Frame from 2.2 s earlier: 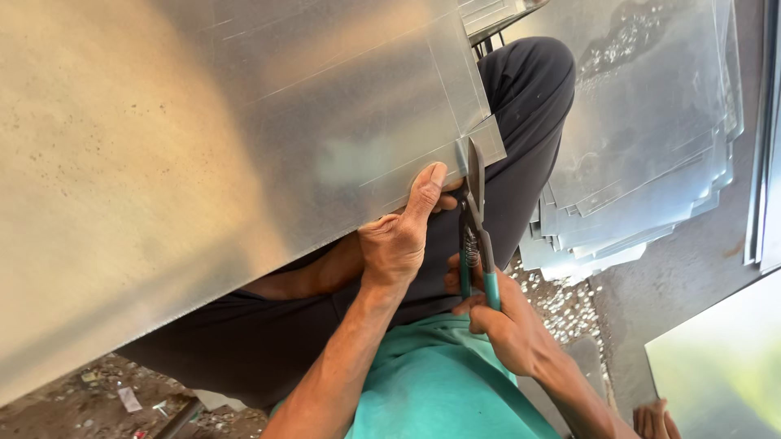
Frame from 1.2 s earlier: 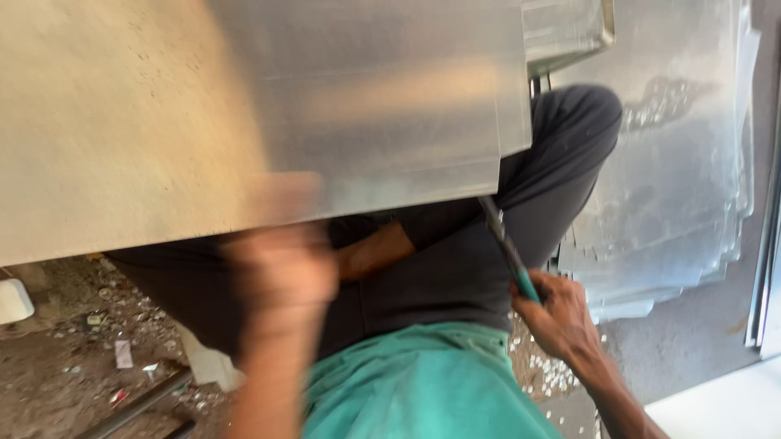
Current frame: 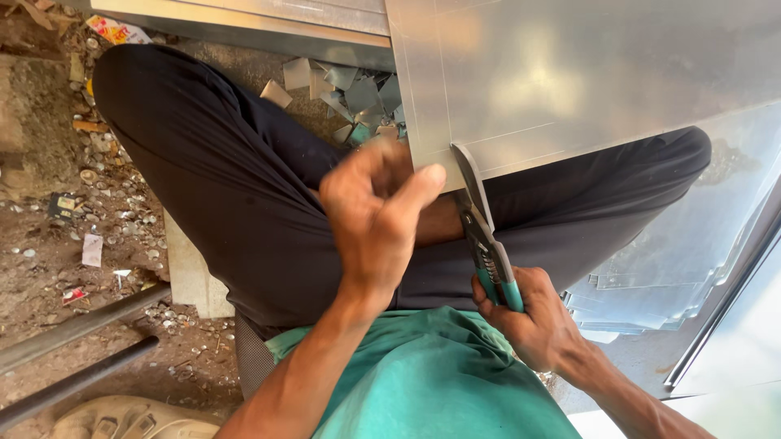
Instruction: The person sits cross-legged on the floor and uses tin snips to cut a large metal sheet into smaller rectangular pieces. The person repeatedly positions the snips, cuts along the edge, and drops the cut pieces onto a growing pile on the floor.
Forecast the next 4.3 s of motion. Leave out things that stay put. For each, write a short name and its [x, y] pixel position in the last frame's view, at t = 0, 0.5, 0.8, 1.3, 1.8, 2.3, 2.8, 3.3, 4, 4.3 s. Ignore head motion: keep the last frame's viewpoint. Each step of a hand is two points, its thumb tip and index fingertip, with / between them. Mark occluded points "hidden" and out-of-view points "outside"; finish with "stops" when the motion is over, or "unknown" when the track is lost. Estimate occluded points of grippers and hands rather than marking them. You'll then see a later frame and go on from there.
tin snips with teal handles: [483, 232] [550, 247] [541, 242] [523, 241] [506, 239] [460, 238] [463, 223] [507, 250] [544, 216] [535, 216]
large metal sheet: [574, 79] [322, 69] [339, 88] [341, 71] [331, 52] [525, 68] [554, 81] [526, 76] [341, 71] [337, 52]
left hand: [438, 147]/[434, 159] [474, 169]/[474, 189] [540, 180]/[538, 172] [530, 164]/[522, 149] [391, 145]/[403, 135] [390, 165]/[399, 171] [408, 176]/[410, 179] [441, 77]/[444, 130] [551, 155]/[549, 149] [559, 147]/[554, 140]
right hand: [488, 312]/[483, 310] [529, 336]/[507, 288] [528, 336]/[500, 281] [534, 298]/[526, 295] [523, 310]/[516, 309] [494, 342]/[454, 299] [481, 319]/[457, 293] [532, 331]/[494, 294] [522, 303]/[502, 258] [520, 278]/[511, 268]

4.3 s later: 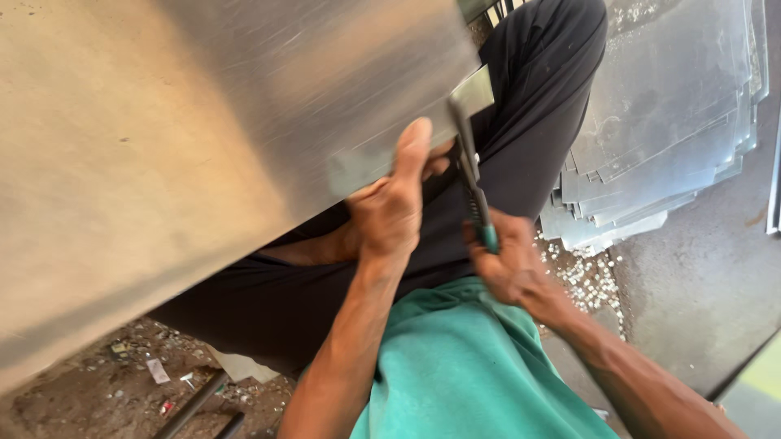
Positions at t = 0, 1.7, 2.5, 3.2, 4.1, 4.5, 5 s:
tin snips with teal handles: [472, 180] [483, 200] [397, 242] [379, 232] [448, 197] [454, 184] [491, 192]
large metal sheet: [207, 140] [659, 87] stops
large metal sheet: hidden outside [250, 76] [259, 111] [208, 153] [211, 139] [168, 137]
left hand: [416, 133]/[414, 123] [114, 16]/outside [224, 258]/[234, 249] [251, 255]/[258, 248] [396, 147]/[393, 132] [398, 147]/[396, 136] [405, 152]/[404, 142]
right hand: [484, 248]/[473, 243] [491, 254]/[475, 251] [452, 320]/[408, 292] [424, 300]/[412, 295] [463, 290]/[432, 243] [465, 261]/[453, 252] [494, 254]/[482, 252]

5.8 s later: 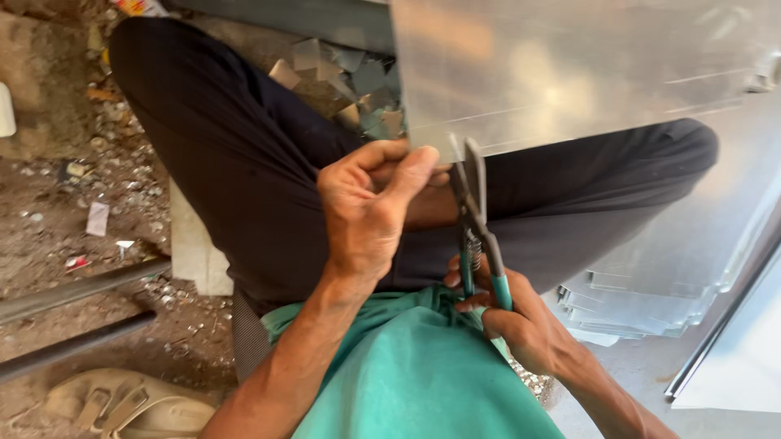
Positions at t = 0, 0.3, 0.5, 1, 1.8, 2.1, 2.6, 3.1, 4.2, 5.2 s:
tin snips with teal handles: [477, 228] [477, 220] [483, 223] [545, 247] [546, 213] [550, 223] [521, 238] [464, 218] [558, 234] [538, 213]
large metal sheet: [580, 71] [571, 75] [572, 74] [379, 18] [431, 53] [376, 35] [336, 26] [555, 55] [378, 62] [378, 54]
left hand: [413, 162]/[419, 155] [423, 175]/[425, 169] [430, 147]/[427, 154] [477, 117]/[471, 162] [567, 146]/[562, 137] [545, 132]/[532, 124] [84, 70]/[157, 69] [387, 147]/[390, 144] [498, 141]/[494, 159] [504, 133]/[485, 124]
right hand: [499, 330]/[451, 271] [493, 311]/[465, 282] [491, 305]/[480, 300] [534, 313]/[514, 273] [514, 276]/[507, 268] [555, 283]/[549, 280] [511, 298]/[504, 298] [482, 324]/[436, 268] [539, 325]/[511, 278] [557, 270]/[558, 266]

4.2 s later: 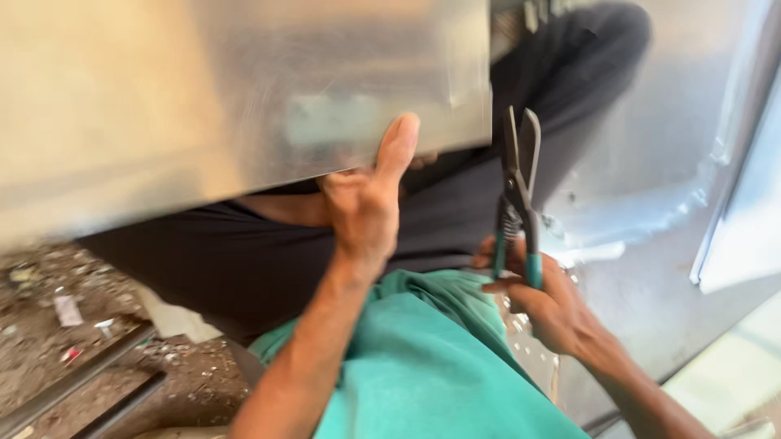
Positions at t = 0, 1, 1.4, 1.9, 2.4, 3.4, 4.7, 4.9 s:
tin snips with teal handles: [519, 199] [497, 178] [462, 193] [416, 225] [400, 202] [512, 191] hidden hidden
large metal sheet: [238, 98] [237, 86] [191, 86] [406, 54] [398, 64] [304, 85] [476, 66] [641, 59]
left hand: [403, 138]/[412, 152] [415, 121]/[399, 111] [204, 163]/[222, 142] [291, 185]/[301, 183] [299, 189]/[308, 191] [494, 116]/[490, 103] [491, 222]/[485, 201] [586, 190]/[568, 191]
right hand: [518, 301]/[483, 256] [531, 233]/[531, 228] [505, 256]/[498, 258] [462, 325]/[413, 285] [438, 297]/[406, 272] [499, 285]/[469, 234] [483, 264]/[476, 249] [487, 270]/[483, 238]

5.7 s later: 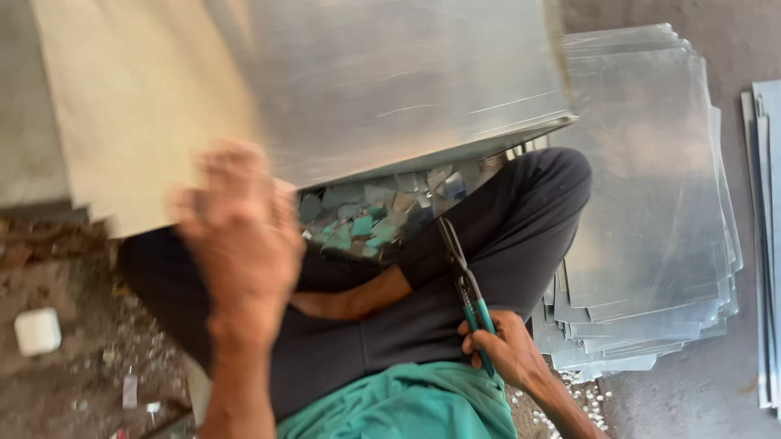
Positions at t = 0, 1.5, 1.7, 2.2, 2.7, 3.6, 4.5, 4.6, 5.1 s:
tin snips with teal handles: [465, 288] [416, 288] [428, 285] [466, 276] [474, 270] [455, 293] [408, 283] [408, 280] [475, 299]
large metal sheet: [305, 91] [384, 158] [391, 153] [265, 215] [280, 209] [204, 205] [396, 158] [387, 159] [279, 179]
left hand: [273, 188]/[239, 149] [282, 248]/[299, 262] [264, 196]/[295, 241] [414, 228]/[418, 219] [430, 236]/[429, 229] [104, 321]/[123, 296] [313, 273]/[320, 268] [307, 268]/[309, 266] [328, 233]/[353, 254]
right hand: [479, 342]/[466, 339] [450, 354]/[438, 351] [468, 342]/[451, 344] [479, 373]/[451, 326] [487, 346]/[469, 332] [483, 343]/[471, 331] [441, 353]/[419, 336] [445, 348]/[432, 342] [502, 368]/[469, 325]

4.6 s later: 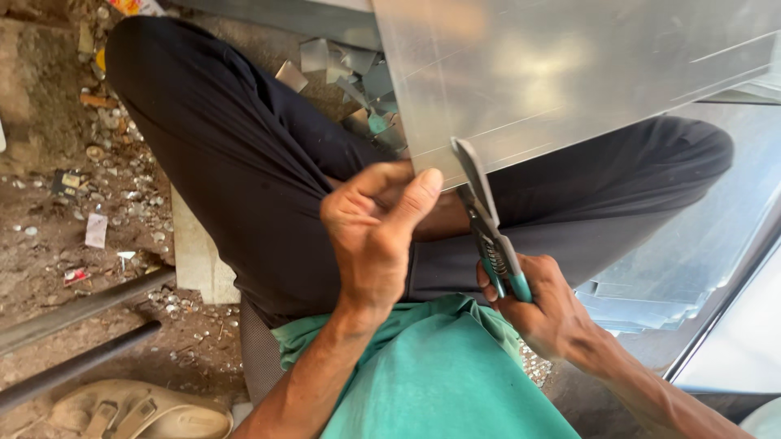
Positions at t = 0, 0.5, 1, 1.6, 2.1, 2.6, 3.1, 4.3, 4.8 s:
tin snips with teal handles: [489, 226] [545, 267] [566, 248] [557, 246] [527, 264] [490, 254] [477, 235] [555, 231] [553, 233]
large metal sheet: [561, 73] [407, 43] [427, 85] [422, 56] [377, 59] [575, 62] [551, 88] [420, 94] [413, 65]
left hand: [433, 180]/[431, 178] [459, 143]/[468, 179] [566, 197]/[562, 184] [538, 148]/[528, 146] [198, 137]/[217, 118] [419, 178]/[426, 172] [425, 186]/[427, 180] [559, 175]/[553, 159] [549, 153]/[534, 153]
right hand: [513, 310]/[495, 298] [558, 345]/[525, 290] [545, 333]/[524, 278] [572, 311]/[572, 304] [535, 323]/[524, 319] [512, 353]/[466, 296] [500, 332]/[464, 289] [538, 321]/[515, 269] [572, 289]/[575, 286]

